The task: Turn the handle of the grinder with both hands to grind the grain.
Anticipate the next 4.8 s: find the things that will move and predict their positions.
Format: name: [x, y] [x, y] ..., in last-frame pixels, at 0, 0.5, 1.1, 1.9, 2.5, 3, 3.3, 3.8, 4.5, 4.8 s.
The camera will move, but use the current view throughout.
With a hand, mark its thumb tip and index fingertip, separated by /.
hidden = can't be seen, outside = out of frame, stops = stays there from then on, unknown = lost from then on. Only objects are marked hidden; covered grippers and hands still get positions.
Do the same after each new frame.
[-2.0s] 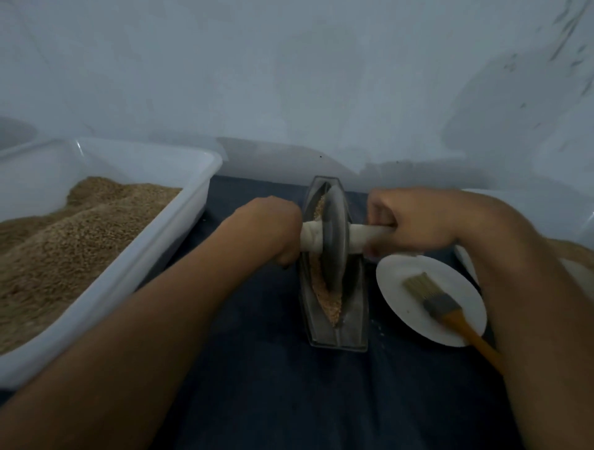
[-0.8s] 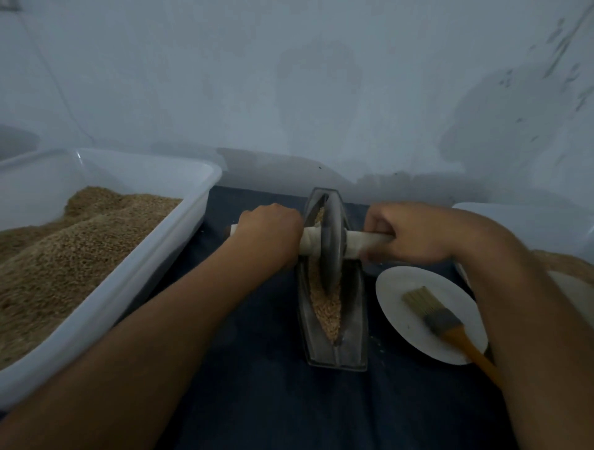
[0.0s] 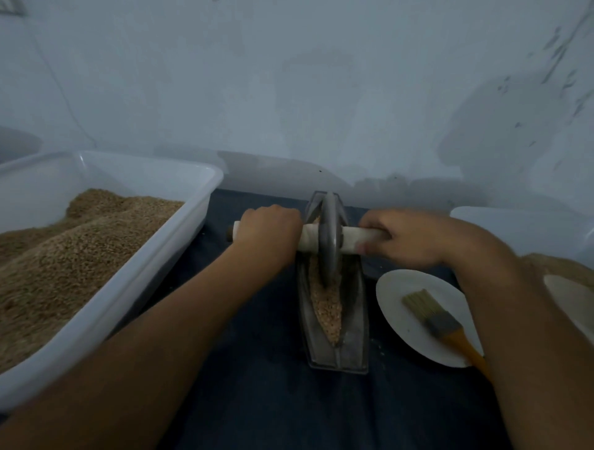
metal grinding wheel with white-wrapped handle: [329, 239] [332, 241] [339, 260] [334, 245] [339, 258] [330, 234] [335, 253] [339, 256] [331, 244] [345, 267]
left hand: [284, 243]/[289, 231] [284, 251]/[288, 235] [282, 272]/[279, 255] [286, 261]/[287, 236] [286, 270]/[285, 254] [290, 238]/[292, 218] [284, 272]/[284, 251] [286, 269]/[289, 252] [290, 255]/[289, 235] [286, 280]/[284, 258]
right hand: [354, 245]/[361, 241] [356, 251]/[364, 242] [366, 284]/[374, 257] [357, 258]/[368, 237] [362, 278]/[372, 251] [352, 239]/[356, 235] [359, 271]/[368, 246] [361, 272]/[366, 251] [354, 252]/[362, 237] [366, 292]/[371, 252]

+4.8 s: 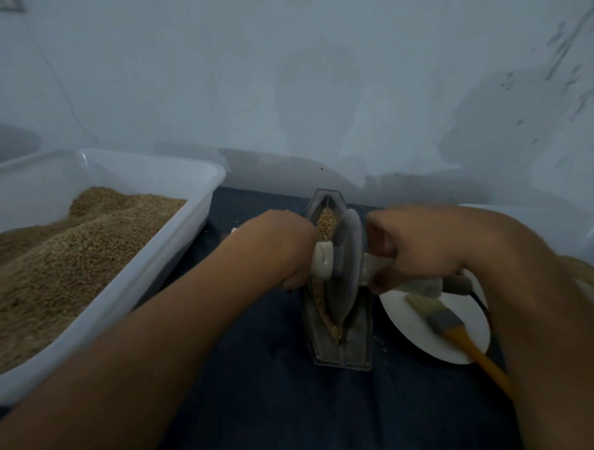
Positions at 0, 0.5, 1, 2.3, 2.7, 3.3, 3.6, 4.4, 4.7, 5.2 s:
metal grinding wheel with white-wrapped handle: [347, 264] [335, 238] [332, 237] [334, 240] [348, 269] [329, 228] [335, 247] [329, 226] [330, 230] [344, 266]
left hand: [289, 277]/[287, 255] [290, 249]/[291, 230] [288, 242]/[289, 224] [289, 249]/[288, 235] [286, 276]/[288, 259] [289, 233]/[291, 219] [288, 261]/[284, 246] [285, 230]/[287, 210] [286, 239]/[284, 219] [280, 273]/[280, 259]
right hand: [369, 290]/[374, 250] [355, 245]/[362, 235] [355, 242]/[364, 234] [355, 251]/[366, 236] [369, 297]/[363, 253] [349, 229]/[349, 217] [357, 261]/[370, 243] [350, 226]/[355, 228] [350, 233]/[356, 229] [366, 294]/[370, 253]

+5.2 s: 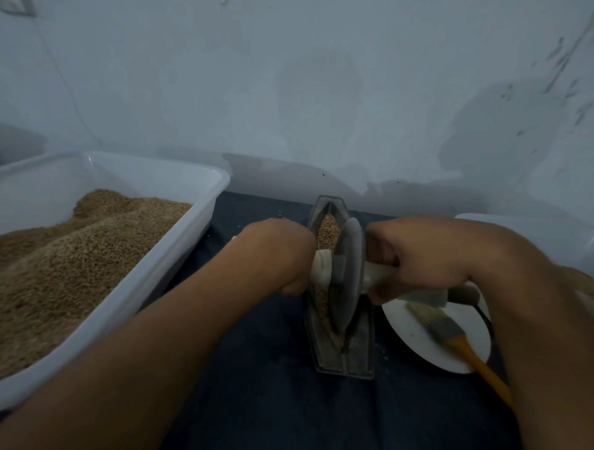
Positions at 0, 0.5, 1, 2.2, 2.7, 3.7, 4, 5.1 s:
metal grinding wheel with white-wrapped handle: [347, 273] [331, 235] [340, 264] [343, 267] [338, 244] [344, 270] [337, 242] [342, 266]
left hand: [283, 279]/[283, 265] [290, 237]/[294, 224] [279, 274]/[282, 262] [281, 277]/[282, 260] [292, 243]/[297, 228] [284, 281]/[282, 266] [294, 244]/[296, 227] [279, 275]/[281, 264]
right hand: [369, 301]/[373, 260] [350, 239]/[353, 229] [385, 292]/[373, 261] [386, 302]/[391, 292] [376, 260]/[374, 250] [381, 304]/[389, 297] [370, 263]/[370, 244] [375, 292]/[376, 277]

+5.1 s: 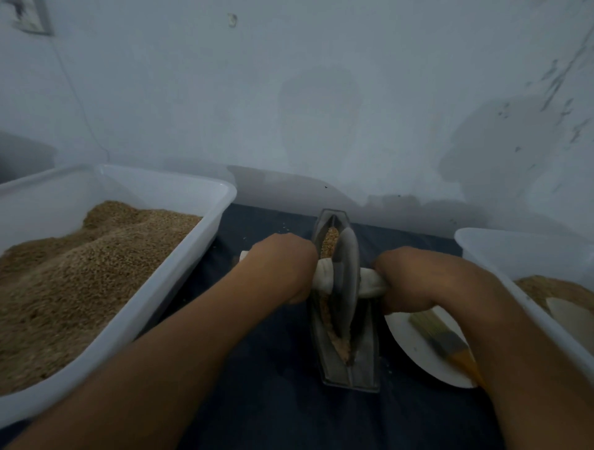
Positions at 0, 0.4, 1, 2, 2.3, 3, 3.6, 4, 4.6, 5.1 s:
metal grinding wheel with white-wrapped handle: [345, 279] [341, 247] [339, 244] [347, 289] [349, 274] [341, 244] [345, 285] [340, 257] [339, 257] [350, 282]
left hand: [284, 288]/[286, 277] [300, 238]/[305, 230] [299, 236]/[303, 224] [291, 288]/[301, 261] [297, 269]/[305, 248] [303, 235]/[309, 222] [291, 292]/[302, 259] [294, 253]/[302, 232] [294, 259]/[302, 235] [295, 287]/[311, 255]
right hand: [378, 306]/[379, 291] [369, 260]/[369, 237] [367, 250]/[368, 241] [390, 312]/[380, 292] [380, 288]/[381, 277] [371, 257]/[372, 244] [403, 310]/[396, 298] [372, 265]/[369, 244] [373, 262]/[374, 249] [395, 303]/[388, 287]

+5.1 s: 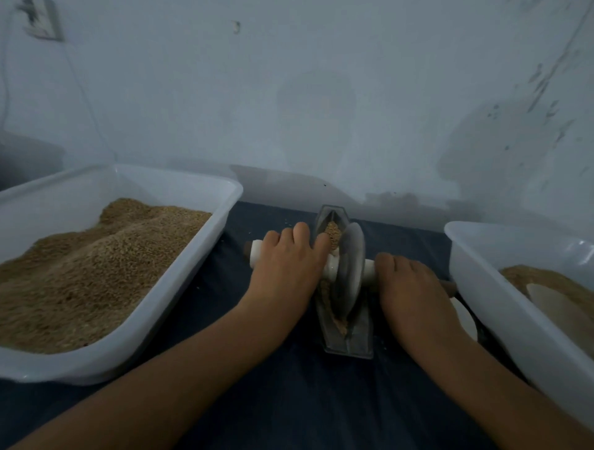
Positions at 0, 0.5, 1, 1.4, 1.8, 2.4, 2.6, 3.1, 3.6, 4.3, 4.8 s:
metal grinding wheel with white-wrapped handle: [349, 269] [338, 239] [341, 250] [350, 271] [340, 252] [340, 244] [345, 256] [348, 266] [341, 239] [346, 262] [341, 257]
left hand: [299, 274]/[313, 245] [301, 233]/[307, 218] [302, 247]/[311, 225] [293, 276]/[315, 253] [300, 254]/[308, 233] [304, 240]/[311, 224] [302, 256]/[314, 240] [297, 266]/[310, 257] [304, 236]/[312, 222] [296, 267]/[315, 245] [294, 263]/[308, 244]
right hand: [389, 288]/[383, 274] [365, 251]/[367, 239] [366, 259]/[367, 248] [389, 289]/[381, 275] [373, 261]/[372, 252] [366, 255]/[368, 243] [370, 264]/[372, 255] [385, 286]/[379, 274] [366, 255]/[369, 240] [384, 274]/[379, 267] [380, 274]/[375, 261]

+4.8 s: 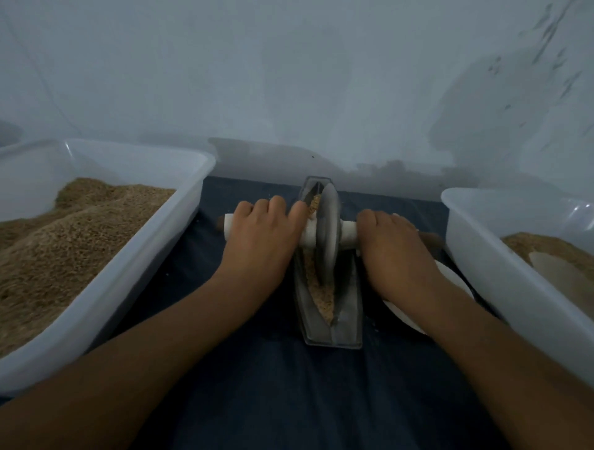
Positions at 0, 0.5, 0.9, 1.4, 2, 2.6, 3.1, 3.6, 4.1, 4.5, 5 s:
metal grinding wheel with white-wrapped handle: [328, 233] [326, 209] [329, 233] [328, 233] [324, 209] [329, 243] [325, 219] [325, 214] [333, 246] [330, 232] [324, 213]
left hand: [275, 242]/[289, 220] [286, 206]/[294, 191] [279, 244]/[293, 215] [279, 241]/[292, 215] [286, 210]/[293, 192] [282, 261]/[293, 230] [285, 224]/[291, 201] [284, 222]/[291, 200] [280, 263]/[292, 233] [284, 242]/[294, 213] [288, 214]/[291, 198]
right hand: [371, 249]/[365, 235] [356, 221]/[357, 212] [366, 245]/[363, 233] [363, 248]/[360, 232] [356, 220]/[355, 210] [384, 267]/[375, 251] [358, 229]/[357, 216] [356, 226]/[354, 209] [378, 278]/[366, 247] [362, 245]/[357, 230] [355, 220]/[354, 207]

